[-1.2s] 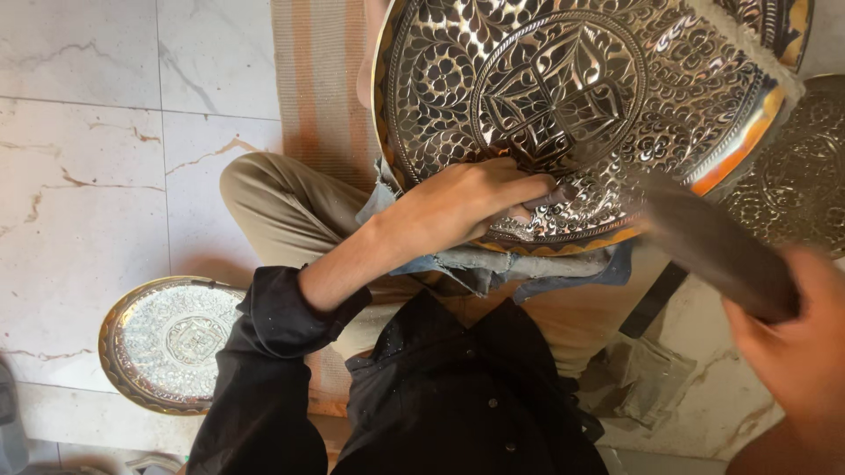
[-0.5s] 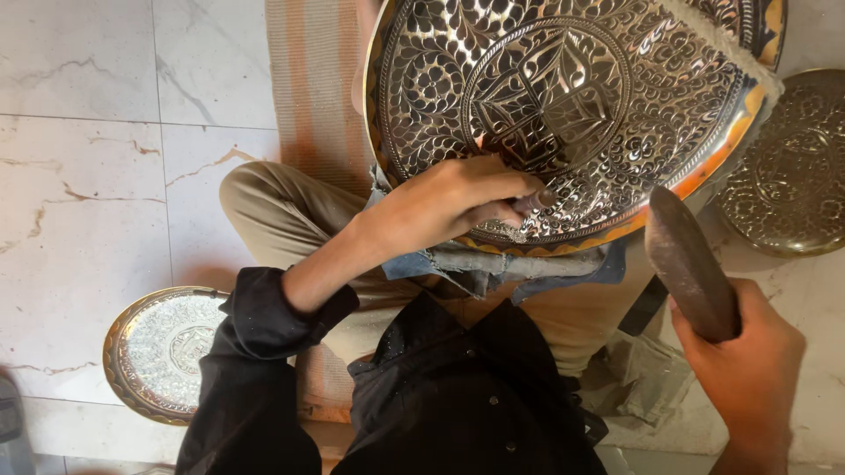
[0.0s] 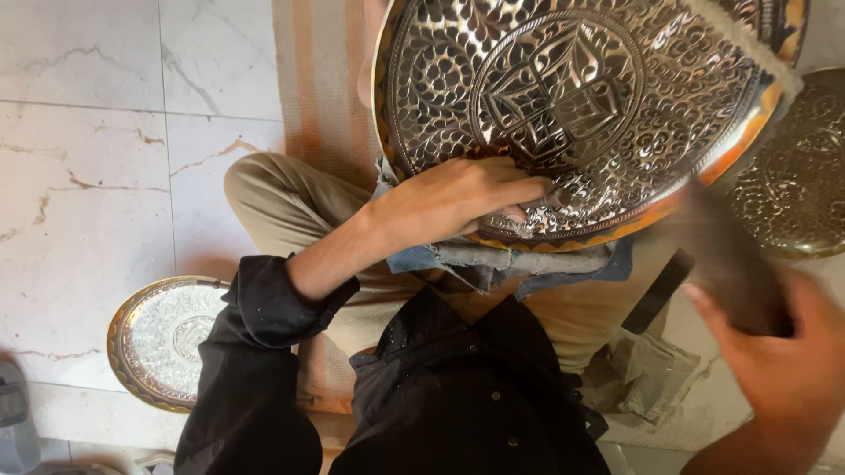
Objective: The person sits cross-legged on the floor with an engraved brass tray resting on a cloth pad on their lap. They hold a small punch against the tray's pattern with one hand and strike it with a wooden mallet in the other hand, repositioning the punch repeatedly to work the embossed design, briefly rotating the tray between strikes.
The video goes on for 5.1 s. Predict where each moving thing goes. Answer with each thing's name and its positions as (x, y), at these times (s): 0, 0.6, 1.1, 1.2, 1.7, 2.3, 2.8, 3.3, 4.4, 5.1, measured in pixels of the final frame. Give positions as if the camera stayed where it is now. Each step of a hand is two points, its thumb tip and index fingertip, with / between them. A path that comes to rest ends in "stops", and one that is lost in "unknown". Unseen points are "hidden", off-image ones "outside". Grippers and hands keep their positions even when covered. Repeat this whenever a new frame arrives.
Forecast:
dark wooden mallet: (733, 261) (793, 289) (744, 246) (681, 255) (775, 268) (776, 261) (643, 262) (654, 285) (804, 267) (620, 185)
small metal punch: (541, 198) (541, 198) (546, 199) (547, 198) (550, 202) (550, 202) (541, 203) (553, 222) (504, 172) hidden
left hand: (480, 195)/(539, 196) (488, 202)/(543, 190) (489, 204)/(544, 189) (488, 205)/(545, 188) (491, 206)/(548, 191) (486, 205)/(547, 191) (493, 209)/(549, 189) (521, 208)/(563, 209) (518, 187)/(511, 166) (505, 193)/(508, 170)
right hand: (688, 292)/(737, 284) (698, 311)/(726, 294) (691, 296)/(719, 286) (689, 297)/(714, 292) (689, 297)/(716, 288) (677, 291)/(700, 291) (677, 306)/(700, 304) (661, 312)/(686, 304) (704, 275)/(727, 266) (725, 221)/(742, 169)

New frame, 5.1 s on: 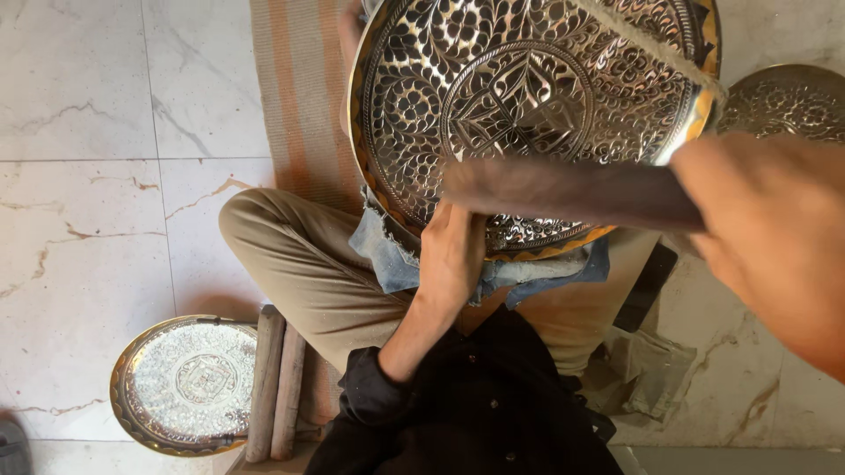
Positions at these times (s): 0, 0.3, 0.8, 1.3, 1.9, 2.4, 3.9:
dark wooden mallet: (581, 193) (588, 197) (579, 194) (586, 183) (581, 200) (631, 180) (514, 177)
left hand: (482, 208)/(482, 186) (481, 212)/(480, 196) (477, 214)/(478, 192) (477, 214)/(479, 198) (475, 221)/(479, 208) (477, 218)/(481, 197) (465, 222)/(467, 210)
right hand: (677, 218)/(683, 170) (696, 222)/(688, 175) (697, 234)/(691, 174) (682, 225)/(681, 179) (702, 232)/(688, 175) (674, 212)/(675, 143) (642, 207)/(666, 174)

